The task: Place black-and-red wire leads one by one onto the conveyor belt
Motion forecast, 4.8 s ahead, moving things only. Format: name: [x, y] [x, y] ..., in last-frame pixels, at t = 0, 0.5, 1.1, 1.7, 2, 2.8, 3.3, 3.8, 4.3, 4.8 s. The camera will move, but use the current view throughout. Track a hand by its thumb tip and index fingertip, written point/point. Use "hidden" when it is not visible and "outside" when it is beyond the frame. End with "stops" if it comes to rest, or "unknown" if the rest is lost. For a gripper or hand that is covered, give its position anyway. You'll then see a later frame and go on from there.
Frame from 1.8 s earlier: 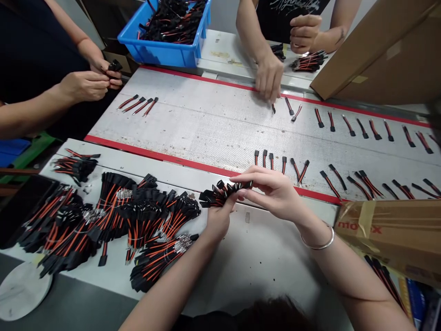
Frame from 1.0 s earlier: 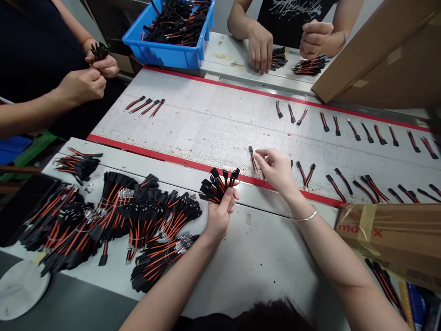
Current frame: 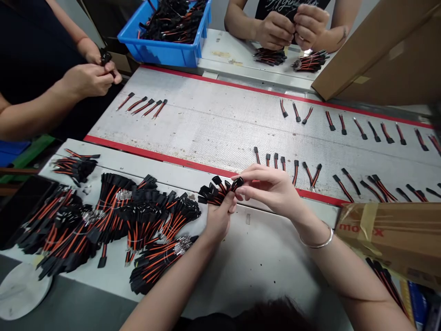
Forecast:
small bunch of black-and-red wire leads: [217, 192] [217, 193] [216, 191] [216, 187] [218, 187] [222, 202] [221, 198] [221, 196] [220, 197] [218, 193]
black-and-red wire lead: hidden hidden [237, 175] [251, 157] stops
black-and-red wire lead: hidden hidden [243, 172] [256, 153] [264, 160] [267, 158] stops
black-and-red wire lead: hidden hidden hidden hidden hidden [246, 200] [243, 189] [267, 157] stops
black-and-red wire lead: hidden hidden hidden hidden hidden hidden hidden hidden [236, 187] [259, 157]
left hand: [237, 188]/[233, 197] [236, 189]/[232, 198] [234, 186]/[236, 190] [233, 185]/[234, 188] [234, 187]/[239, 185] [243, 200]/[246, 202] [240, 194]/[242, 200] [234, 191]/[237, 198] [236, 192]/[239, 199] [232, 187]/[238, 189]
right hand: [236, 191]/[232, 183] [236, 191]/[232, 187] [234, 177]/[239, 182] [255, 151]/[255, 161] [259, 153]/[258, 156] [251, 204]/[240, 198] [245, 195]/[244, 193] [241, 177]/[236, 171] [237, 195]/[236, 191] [244, 162]/[241, 161]

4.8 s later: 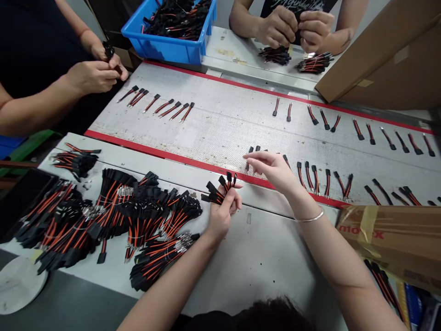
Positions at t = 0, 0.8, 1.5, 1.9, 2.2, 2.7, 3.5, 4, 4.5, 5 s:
small bunch of black-and-red wire leads: [220, 191] [221, 194] [221, 191] [223, 193] [222, 194] [220, 193] [219, 192] [220, 192] [224, 203] [226, 204]
black-and-red wire lead: hidden [238, 187] [249, 156] stops
black-and-red wire lead: hidden hidden hidden hidden [241, 188] [239, 186] [241, 179] [253, 153] stops
left hand: [234, 186]/[240, 188] [237, 187]/[239, 194] [235, 187]/[242, 181] [240, 191]/[234, 195] [239, 193]/[236, 196] [238, 189]/[237, 194] [236, 187]/[240, 186] [238, 188]/[233, 193] [244, 195]/[243, 204] [247, 198]/[245, 208]
right hand: [246, 161]/[243, 160] [236, 193]/[236, 189] [254, 152]/[254, 156] [241, 189]/[233, 179] [239, 197]/[233, 189] [238, 192]/[233, 189] [241, 179]/[243, 182] [256, 157]/[253, 158] [249, 199]/[235, 195] [253, 208]/[241, 202]

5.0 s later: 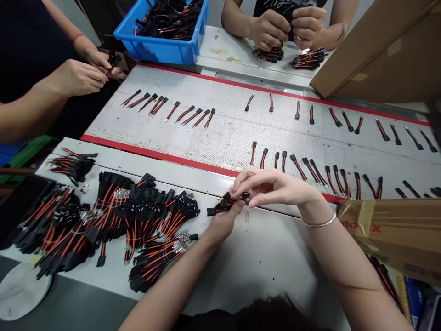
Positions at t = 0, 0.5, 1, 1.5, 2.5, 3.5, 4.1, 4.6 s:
small bunch of black-and-red wire leads: [223, 203] [227, 189] [226, 193] [223, 192] [223, 210] [233, 195] [224, 211] [223, 208]
black-and-red wire lead: [245, 196] [248, 149] [263, 153] stops
black-and-red wire lead: hidden hidden [240, 190] [236, 188] [250, 156] stops
black-and-red wire lead: hidden hidden hidden hidden [242, 198] [235, 155] stops
left hand: [244, 197]/[243, 206] [234, 187]/[243, 179] [235, 188]/[237, 192] [232, 186]/[232, 190] [245, 197]/[248, 204] [248, 194]/[256, 192] [241, 193]/[250, 188] [239, 189]/[245, 190]
right hand: [249, 207]/[237, 201] [252, 147]/[250, 145] [243, 197]/[230, 181] [234, 196]/[225, 188] [248, 206]/[237, 200] [248, 151]/[244, 151] [234, 201]/[230, 192] [233, 193]/[230, 191]

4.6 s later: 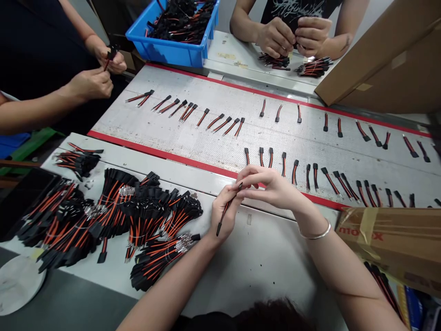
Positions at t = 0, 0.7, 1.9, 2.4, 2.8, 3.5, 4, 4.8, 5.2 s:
black-and-red wire lead: [238, 189] [244, 184] [244, 186] [258, 214] [260, 219] [252, 191] [267, 159] stops
black-and-red wire lead: hidden [215, 208] [215, 209] [226, 228] [226, 229] [220, 205] [232, 206] [246, 186] [247, 155]
left hand: [243, 191]/[249, 192] [240, 191]/[249, 202] [242, 193]/[249, 207] [260, 210]/[262, 226] [263, 210]/[266, 230] [248, 195]/[255, 205] [252, 200]/[254, 208] [260, 205]/[258, 212] [271, 234]/[277, 227]
right hand: [237, 195]/[235, 193] [246, 178]/[237, 179] [245, 182]/[240, 183] [261, 215]/[252, 219] [262, 218]/[253, 224] [249, 180]/[248, 183] [237, 211]/[228, 195] [238, 183]/[241, 187] [249, 163]/[248, 162]

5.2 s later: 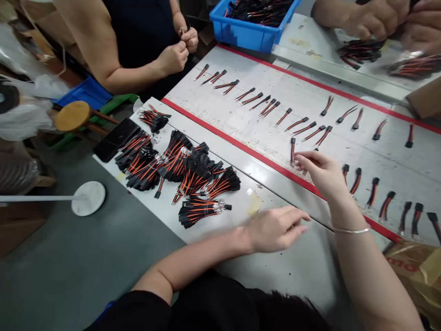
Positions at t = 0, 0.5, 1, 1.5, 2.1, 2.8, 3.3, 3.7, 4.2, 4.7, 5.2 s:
black-and-red wire lead: [292, 150] [304, 156] stops
thick bundle of black-and-red wire leads: [201, 211] [201, 208] [228, 224] [266, 213] [299, 194] [301, 179] [298, 181] [282, 157] [282, 173] [274, 171] [271, 168]
left hand: [304, 227]/[312, 225] [198, 216]/[202, 199] [218, 221]/[224, 215] [268, 208]/[263, 178] [311, 195]/[311, 196] [327, 186]/[312, 183] [321, 184]/[308, 183] [292, 149]/[288, 152] [299, 177]/[295, 170] [286, 180]/[281, 171] unknown
right hand: [296, 157]/[294, 157] [270, 202]/[265, 202] [248, 241]/[234, 226] [289, 245]/[278, 226] [313, 195]/[320, 188] [298, 190]/[294, 197] [303, 205]/[305, 214] [299, 218]/[294, 227] [345, 258]/[339, 263] [290, 179]/[288, 173] [292, 170]/[281, 169]

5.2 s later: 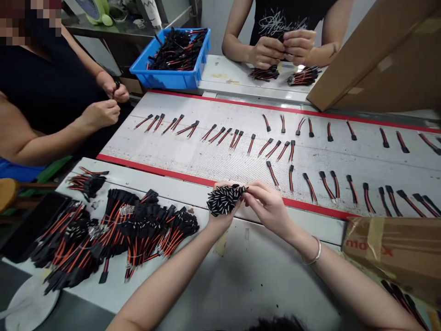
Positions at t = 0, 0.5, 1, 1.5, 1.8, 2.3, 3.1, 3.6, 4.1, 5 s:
right hand: [246, 193]/[237, 194] [243, 199]/[248, 206] [251, 207]/[246, 195] [250, 210]/[244, 200] [250, 209]/[244, 203] [247, 211]/[243, 206] [248, 206]/[243, 205] [257, 195]/[249, 194] [256, 196]/[249, 195] [250, 207]/[240, 204]

